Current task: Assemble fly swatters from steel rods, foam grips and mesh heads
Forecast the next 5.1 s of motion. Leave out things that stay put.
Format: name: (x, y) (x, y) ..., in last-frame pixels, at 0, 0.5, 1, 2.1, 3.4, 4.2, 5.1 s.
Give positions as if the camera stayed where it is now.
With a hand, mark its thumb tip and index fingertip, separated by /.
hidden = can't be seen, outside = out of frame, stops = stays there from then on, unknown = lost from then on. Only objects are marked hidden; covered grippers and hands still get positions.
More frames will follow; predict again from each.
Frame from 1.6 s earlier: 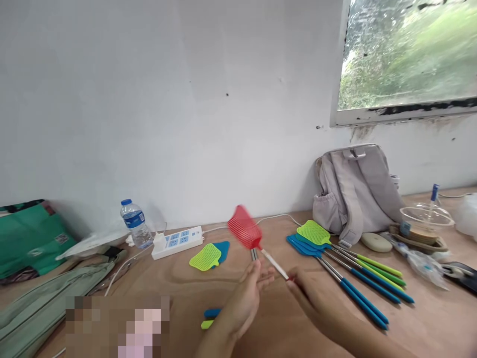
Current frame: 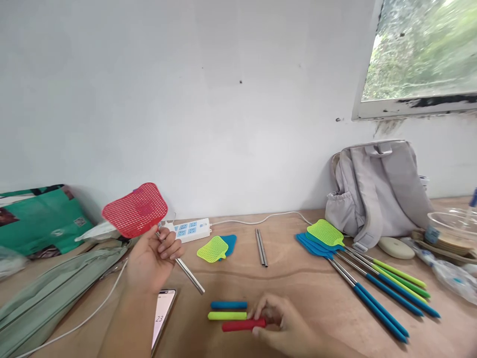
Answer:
red mesh swatter head: (136, 210) (190, 208) (219, 213) (293, 232) (280, 245) stops
steel rod: (184, 267) (194, 284) (207, 293) (286, 311) (301, 319) (305, 320) (305, 321)
red foam grip: (244, 324) (225, 328) (227, 325) (230, 327) stops
left hand: (162, 226)/(159, 241) (201, 235)/(199, 244) (222, 237)/(220, 245) (288, 250)/(283, 274) unknown
right hand: (254, 330)/(258, 321) (238, 343)/(237, 342) (243, 338)/(240, 333) (288, 251)/(282, 259) (282, 248)/(282, 264) (282, 245)/(288, 262) (281, 243)/(280, 249)

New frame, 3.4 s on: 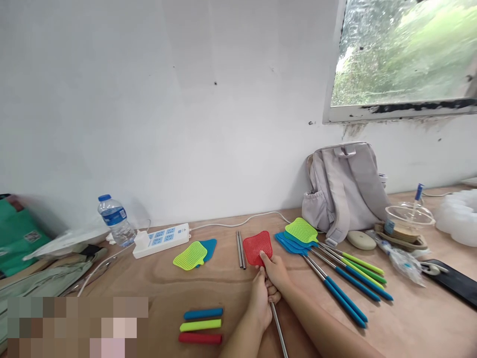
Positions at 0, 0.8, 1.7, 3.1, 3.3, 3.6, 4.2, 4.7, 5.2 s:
red mesh swatter head: (258, 248) (257, 247) (257, 247) (205, 257) (199, 258) stops
steel rod: (276, 320) (279, 322) (281, 323) (232, 319) (217, 334) (236, 338) (268, 285) (252, 250) (242, 251)
right hand: (260, 250)/(260, 266) (260, 248)/(265, 264) (260, 245)/(260, 251) (210, 247)/(211, 252) (211, 255)/(209, 252) (251, 279)/(250, 295) (273, 303)/(269, 306) (253, 246)/(254, 241) (253, 264)/(249, 255)

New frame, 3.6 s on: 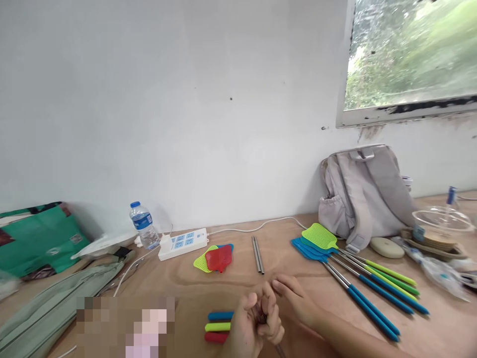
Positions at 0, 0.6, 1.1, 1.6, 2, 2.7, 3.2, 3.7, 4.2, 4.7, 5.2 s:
steel rod: (270, 330) (290, 289) (272, 255) (263, 254) stops
lime green mesh swatter head: (320, 236) (320, 236) (320, 236) (320, 236) (320, 236) (319, 219) (320, 240) (291, 252) (263, 240) (290, 228) (295, 212)
steel rod: (353, 255) (353, 255) (353, 255) (353, 255) (353, 255) (353, 248) (298, 274) (282, 295) (260, 285) (264, 262) (276, 263)
lime green foam grip: (391, 272) (391, 272) (391, 272) (391, 272) (378, 273) (377, 268) (284, 308) outside (257, 334) (248, 282) (266, 298)
left hand: (257, 297)/(266, 319) (285, 265)/(294, 269) (209, 298)/(212, 299) (217, 343)/(234, 313) (218, 327)/(231, 306) (218, 311)/(220, 304) (286, 314)/(290, 314) (275, 334)/outside (261, 329)/outside (247, 295)/(252, 292) (281, 321)/(269, 310)
right hand: (273, 283)/(272, 299) (296, 308)/(292, 311) (271, 251)/(271, 246) (272, 268)/(268, 260) (363, 269)/(362, 266) (361, 261)/(363, 261) (289, 282)/(294, 276) (272, 277)/(286, 295) (245, 268)/(262, 274) (251, 247)/(263, 253) (263, 256)/(282, 256)

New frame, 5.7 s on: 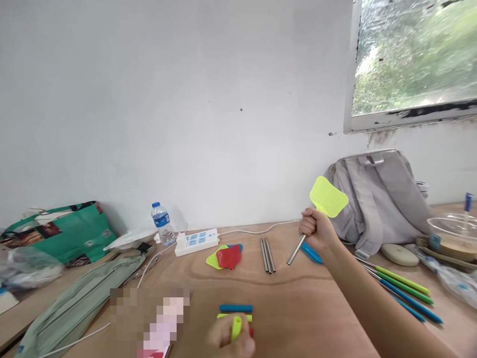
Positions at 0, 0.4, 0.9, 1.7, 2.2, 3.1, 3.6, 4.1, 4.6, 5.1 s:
lime green mesh swatter head: (328, 197) (304, 242) (299, 251) (294, 256) (283, 249) (251, 272) (238, 276) (233, 271) (230, 272) (227, 271)
steel rod: (300, 242) (308, 309) (307, 323) (308, 328) (325, 337) (301, 330) (281, 320) (275, 315) (267, 312) (260, 311)
lime green foam grip: (236, 329) (238, 336) (239, 329) outside stops
left hand: (254, 332)/(243, 339) (232, 348)/(256, 327) (229, 338)/(244, 302) (228, 340)/(245, 304) (273, 326)/(268, 286) (267, 296)/(263, 277) unknown
right hand: (296, 213)/(311, 222) (293, 266)/(307, 271) (294, 277)/(307, 285) (290, 283)/(296, 284) (294, 290)/(291, 286) (283, 314)/(289, 328) (268, 313)/(260, 312) (261, 308)/(255, 316) (260, 313)/(253, 302) (255, 314)/(248, 301)

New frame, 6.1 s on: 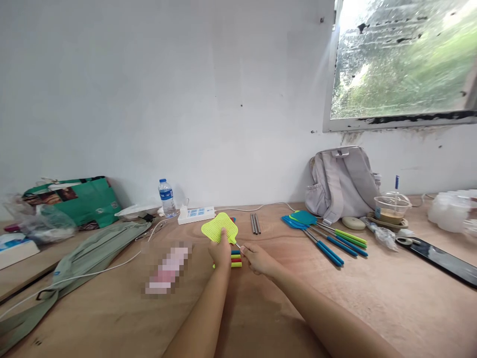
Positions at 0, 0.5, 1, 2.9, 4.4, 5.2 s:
lime green mesh swatter head: (220, 229) (216, 229) (205, 222) (209, 222) (214, 225) (214, 225)
steel rod: (244, 251) (243, 251) (249, 238) (259, 223) stops
left hand: (221, 229)/(221, 231) (218, 230)/(217, 231) (205, 222)/(203, 221) (209, 223)/(205, 221) (217, 236)/(220, 238) (217, 243)/(221, 246)
right hand: (242, 246)/(240, 260) (241, 249)/(236, 257) (249, 240)/(253, 251) (267, 229)/(266, 220) (277, 245)/(269, 240) (340, 238)/(340, 239)

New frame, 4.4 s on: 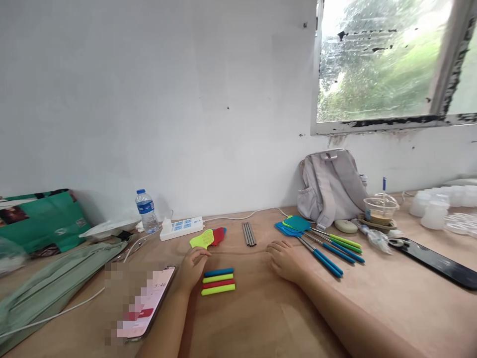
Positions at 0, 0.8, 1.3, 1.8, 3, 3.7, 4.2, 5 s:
blue mesh swatter head with steel rod: (297, 224) (297, 224) (296, 220) (292, 221) (310, 223) (319, 248) (312, 244) (342, 232)
blue foam grip: (348, 253) (341, 249) (336, 242) (260, 273) (275, 288) (259, 280) (261, 278) (264, 276)
left hand: (206, 255)/(210, 258) (206, 265)/(210, 269) (214, 265)/(219, 270) (260, 281)/(262, 267) (276, 278)/(288, 298) (274, 278)/(279, 275) (279, 275)/(277, 279) (266, 280)/(270, 276)
right hand: (274, 260)/(264, 254) (336, 245)/(336, 246) (329, 242)/(329, 245) (260, 266)/(262, 263) (294, 236)/(299, 256) (291, 244)/(296, 265) (281, 246)/(289, 259) (311, 234)/(320, 249)

